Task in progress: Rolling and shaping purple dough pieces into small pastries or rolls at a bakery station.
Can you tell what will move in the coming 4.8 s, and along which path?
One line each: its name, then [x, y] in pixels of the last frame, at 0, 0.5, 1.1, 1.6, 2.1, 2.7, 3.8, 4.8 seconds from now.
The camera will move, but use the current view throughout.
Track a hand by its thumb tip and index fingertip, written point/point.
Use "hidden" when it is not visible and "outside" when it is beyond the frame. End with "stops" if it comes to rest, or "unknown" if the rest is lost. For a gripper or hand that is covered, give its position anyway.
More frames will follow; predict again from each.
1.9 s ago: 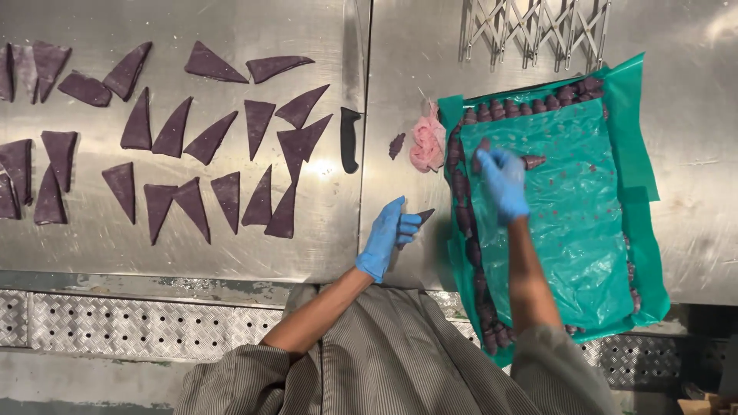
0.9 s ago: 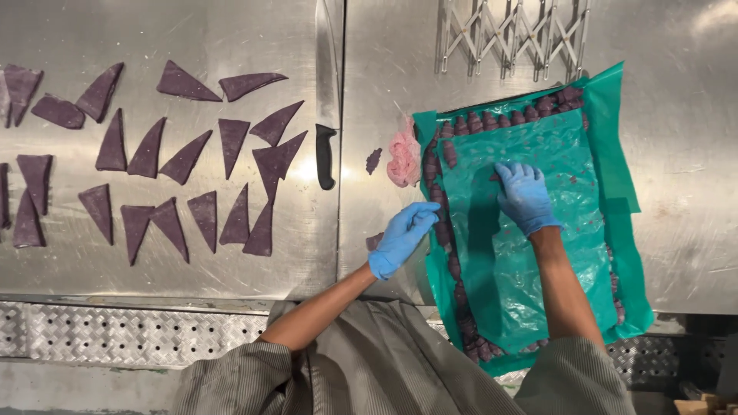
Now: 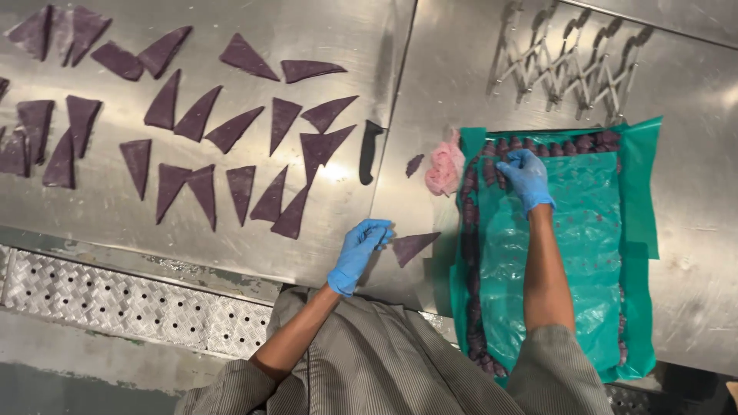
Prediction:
rolled purple croissant: [504, 174] [446, 194] stops
purple dough piece: [291, 217] [291, 217] [275, 235] [223, 248] [189, 258] [190, 254] [215, 236] [208, 238]
purple dough triangle: hidden hidden hidden [236, 242] [207, 256] [214, 253] [252, 239] [155, 133]
left hand: [381, 229]/[388, 225] [270, 227]/[265, 200] [258, 254]/[261, 234] [264, 252]/[267, 237] [256, 263]/[263, 243] [255, 253]/[263, 244] [245, 225]/[248, 227] [246, 238]/[249, 228]
right hand: [497, 165]/[510, 157] [399, 216]/[397, 199] [292, 240]/[303, 238] [286, 239]/[295, 225] [270, 264]/[273, 249] [266, 259]/[267, 251] [319, 237]/[306, 248] [296, 234]/[265, 243]

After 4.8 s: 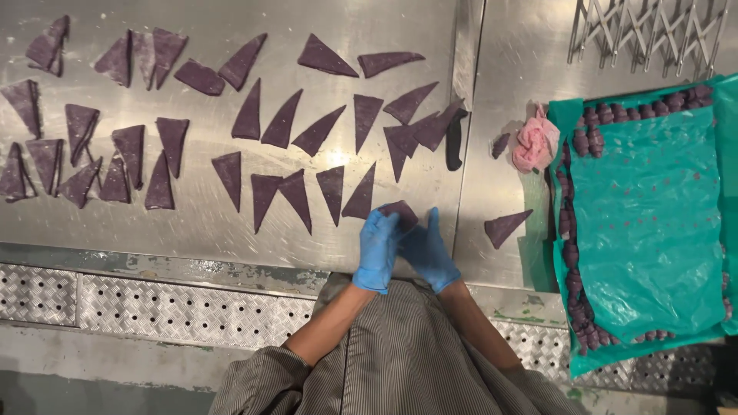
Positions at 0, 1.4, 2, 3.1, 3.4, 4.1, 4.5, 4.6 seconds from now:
purple dough piece: [398, 214] [378, 209] [379, 207] [392, 215] stops
left hand: [393, 218]/[394, 209] [410, 260]/[382, 224] [414, 264]/[391, 226] [374, 240]/[377, 233] [385, 234]/[380, 226] [385, 248]/[384, 232] [389, 241]/[388, 234] [389, 240]/[387, 233]
right hand: [430, 212]/[399, 225] [377, 193]/[372, 192] [377, 149]/[370, 150] [409, 241]/[405, 230] [404, 235]/[403, 226] [410, 238]/[405, 225] [400, 240]/[400, 230] [399, 240]/[400, 229]

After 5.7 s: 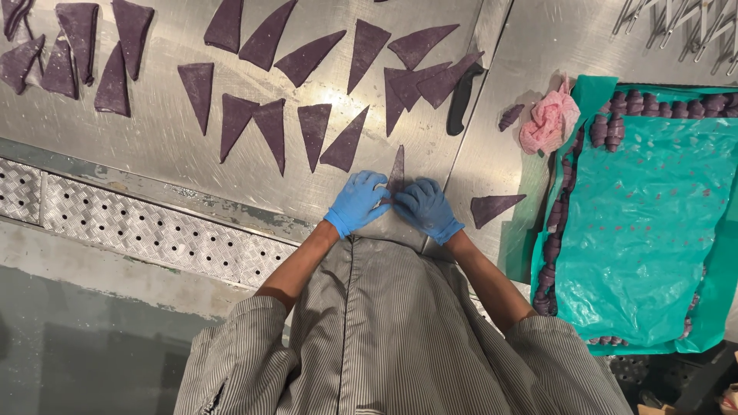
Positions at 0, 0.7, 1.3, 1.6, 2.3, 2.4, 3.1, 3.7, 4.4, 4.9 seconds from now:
purple dough piece: [395, 183] [395, 181] [396, 168] [396, 162] [394, 170] [396, 170] [401, 168] [431, 208] [507, 229] [679, 161]
left hand: [388, 206]/[386, 194] [389, 201]/[389, 188] [393, 190]/[394, 173] [393, 187]/[396, 168] [395, 185]/[408, 157] [395, 181]/[413, 155] [396, 166]/[404, 147] [415, 187]/[428, 168] [438, 204]/[442, 183] [440, 193]/[447, 183]
right hand: [396, 206]/[398, 194] [396, 204]/[398, 190] [398, 194]/[399, 172] [398, 190]/[400, 167] [398, 183]/[402, 162] [398, 181]/[404, 160] [413, 174]/[418, 136] [437, 194]/[452, 158] [488, 218]/[478, 213] [638, 160]/[652, 171]

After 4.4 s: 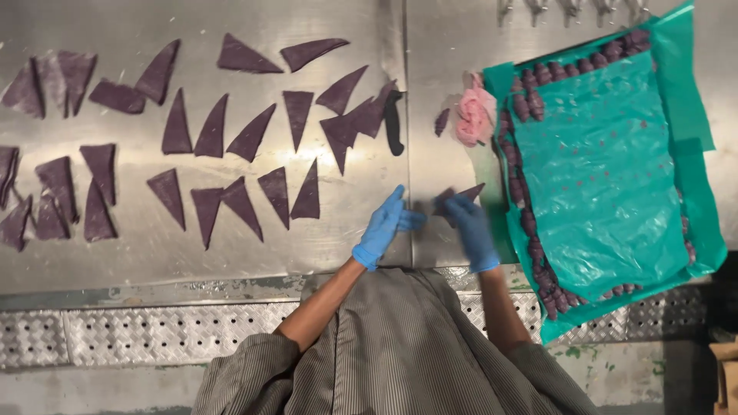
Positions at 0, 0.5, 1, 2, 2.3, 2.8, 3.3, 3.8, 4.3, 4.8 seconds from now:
purple dough piece: [444, 204] [581, 98] [566, 95] hidden hidden hidden hidden [507, 111] stops
purple dough piece: [6, 169] [6, 169] [6, 169] [6, 169] [47, 176] outside [184, 225] [345, 196] [295, 214] [304, 239]
purple dough triangle: hidden hidden hidden hidden hidden hidden [292, 194] [389, 193] [388, 91] [301, 108]
left hand: [400, 206]/[402, 186] [398, 195]/[405, 185] [404, 195]/[409, 186] [133, 197]/[109, 180] [125, 155]/[117, 147] [101, 196]/[88, 190] [285, 226]/[273, 193] [347, 189]/[354, 184] [306, 211]/[313, 204] [343, 241]/[335, 230]
right hand: [450, 204]/[441, 202] [573, 105]/[591, 111] [575, 83]/[581, 85] [363, 172]/[365, 150] [320, 213]/[326, 189] [243, 219]/[241, 201] [289, 206]/[291, 195] [402, 197]/[400, 202] [386, 124]/[390, 106] [354, 222]/[341, 226]

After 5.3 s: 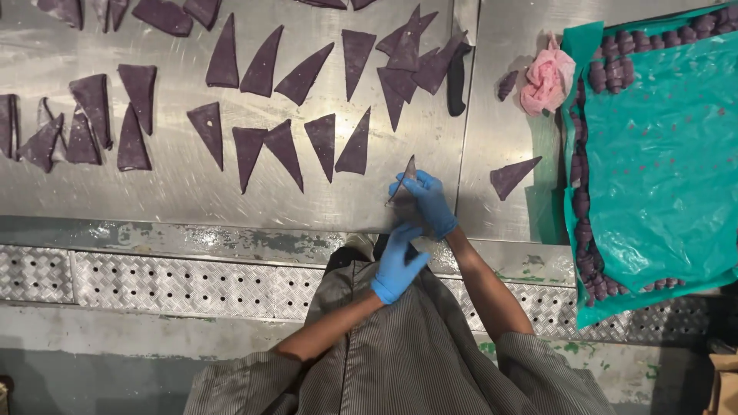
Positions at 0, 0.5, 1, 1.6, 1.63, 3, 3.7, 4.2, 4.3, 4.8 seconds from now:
purple dough piece: [405, 187] [399, 181] [402, 165] [404, 156] [404, 157] [404, 166] stops
left hand: [424, 253]/[415, 226] [421, 241]/[408, 201] [423, 240]/[412, 199] [424, 238]/[414, 198] [423, 238]/[414, 198] [395, 197]/[391, 192] [393, 195]/[390, 191] [394, 191]/[391, 188] [389, 193]/[390, 186] [385, 199]/[396, 185]
right hand: [406, 180]/[398, 179] [401, 171]/[395, 168] [405, 116]/[398, 118] [414, 71]/[408, 72] [415, 75]/[410, 72] [413, 197]/[417, 190] [414, 198]/[411, 187] [416, 197]/[411, 186] [417, 199]/[410, 185] [410, 204]/[410, 186]

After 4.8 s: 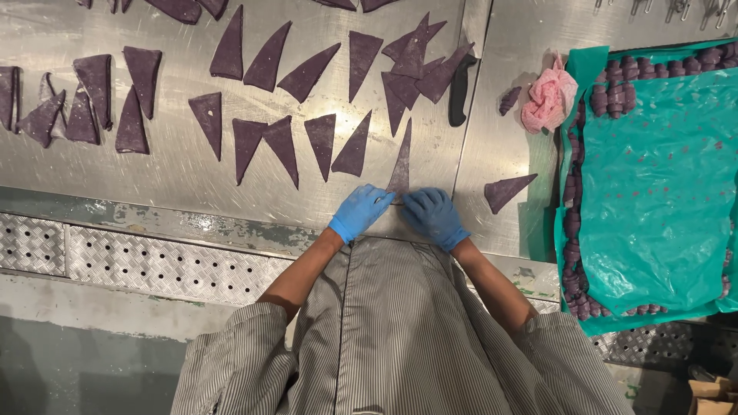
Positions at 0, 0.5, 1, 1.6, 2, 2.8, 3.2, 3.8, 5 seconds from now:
purple dough piece: [400, 173] [400, 172] [400, 172] [399, 172] [398, 171] [398, 167] [402, 161] [414, 153] [395, 185]
left hand: [379, 206]/[392, 193] [392, 205]/[392, 196] [393, 195]/[389, 189] [392, 199]/[395, 184] [392, 197]/[395, 181] [395, 190]/[397, 172] [400, 186]/[411, 162] [403, 161]/[408, 149] [385, 196]/[394, 176]
right hand: [404, 213]/[406, 196] [401, 204]/[404, 195] [401, 204]/[403, 192] [398, 201]/[399, 188] [398, 199]/[399, 184] [401, 193]/[401, 175] [403, 183]/[408, 166] [423, 162]/[423, 128] [404, 198]/[414, 160]

